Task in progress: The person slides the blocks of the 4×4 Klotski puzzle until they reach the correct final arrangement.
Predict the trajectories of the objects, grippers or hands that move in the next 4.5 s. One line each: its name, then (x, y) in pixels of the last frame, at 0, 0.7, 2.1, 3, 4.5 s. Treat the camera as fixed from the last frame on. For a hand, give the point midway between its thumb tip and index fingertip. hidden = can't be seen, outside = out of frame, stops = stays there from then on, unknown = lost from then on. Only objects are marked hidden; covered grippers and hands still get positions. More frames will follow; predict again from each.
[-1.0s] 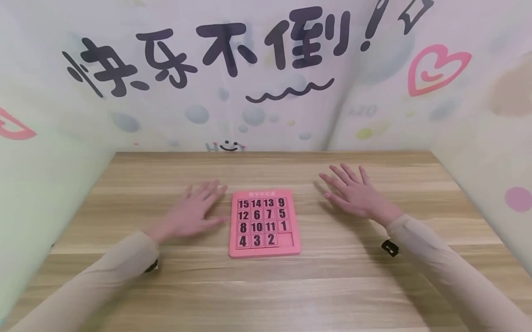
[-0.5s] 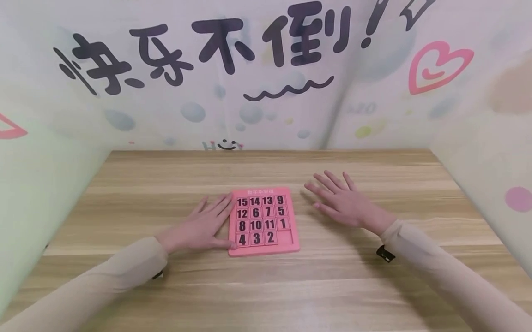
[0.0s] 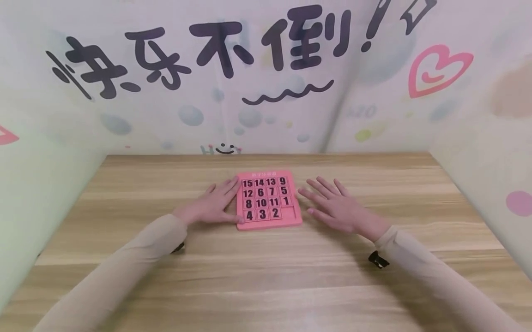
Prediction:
pink sliding puzzle board: (265, 213) (266, 196) (266, 196) hidden hidden
pink number 2 tile: (275, 213) (274, 209) (286, 210) hidden hidden
pink number 3 tile: (263, 214) (263, 214) (263, 214) (262, 211) (274, 210)
right hand: (302, 200) (278, 222) (290, 219) (269, 225) (280, 221)

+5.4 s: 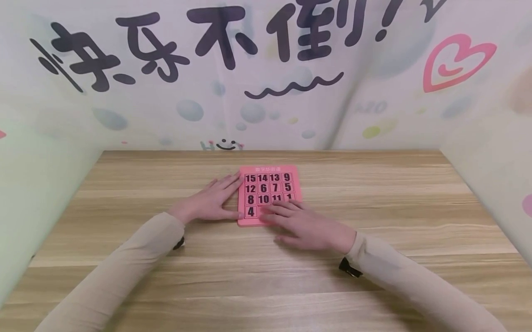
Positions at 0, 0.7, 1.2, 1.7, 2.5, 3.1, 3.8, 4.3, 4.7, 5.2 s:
pink number 4 tile: (251, 211) (251, 211) (259, 211) (264, 212) stops
pink number 8 tile: (251, 199) (251, 199) (251, 199) (251, 199) (251, 199) (250, 201) (251, 212) stops
right hand: (266, 226) (261, 227) (267, 225) (273, 223) (259, 206) (256, 207) (257, 219) (258, 208) (256, 198) (253, 197)

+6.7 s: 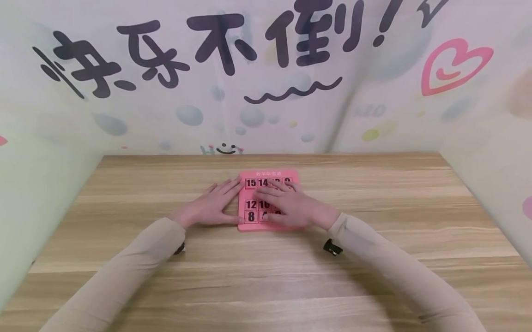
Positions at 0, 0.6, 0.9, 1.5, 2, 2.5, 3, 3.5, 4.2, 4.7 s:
pink number 15 tile: (251, 184) (251, 184) (251, 184) (251, 186) (251, 195) stops
pink number 14 tile: (263, 183) (263, 183) (263, 183) (263, 183) (263, 183) (263, 183) (262, 184) (262, 184) (250, 184) (250, 184)

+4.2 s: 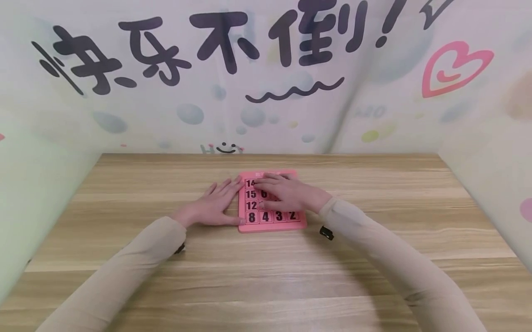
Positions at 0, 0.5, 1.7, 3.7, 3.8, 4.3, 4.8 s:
right hand: (256, 194) (259, 192) (279, 194) (285, 188) (287, 187) (292, 188) (286, 190)

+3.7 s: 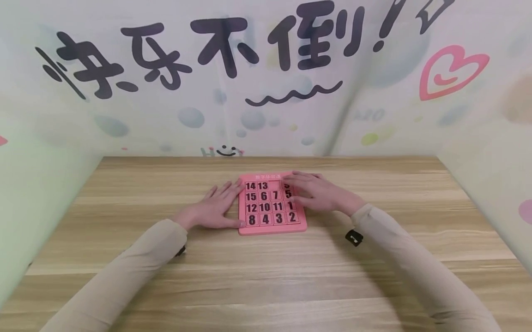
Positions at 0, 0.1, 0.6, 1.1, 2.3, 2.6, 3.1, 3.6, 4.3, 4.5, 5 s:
pink number 9 tile: (287, 184) (286, 185) (287, 184) (278, 184) stops
pink number 5 tile: (288, 195) (288, 195) (288, 195) (288, 195) (288, 193) (289, 194) (288, 192) (287, 184) stops
right hand: (284, 190) (287, 189) (292, 190) (286, 192) (289, 201) (293, 205) (294, 204) (292, 197) (290, 196) (290, 200) (296, 217)

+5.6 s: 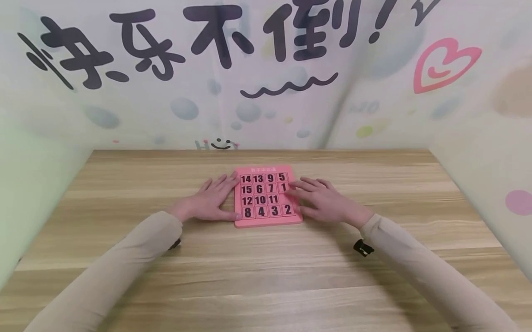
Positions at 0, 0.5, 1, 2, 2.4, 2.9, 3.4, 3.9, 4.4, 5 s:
pink number 2 tile: (288, 209) (288, 209) (288, 210) (286, 197) stops
pink number 3 tile: (274, 210) (274, 210) (274, 210) (274, 210) (274, 210) (275, 211) (277, 210) (288, 209) (288, 209) hidden
right hand: (290, 201) (291, 206) (298, 223) (296, 209) (294, 210) (284, 220) (282, 225) (293, 224) (290, 221) (271, 222)

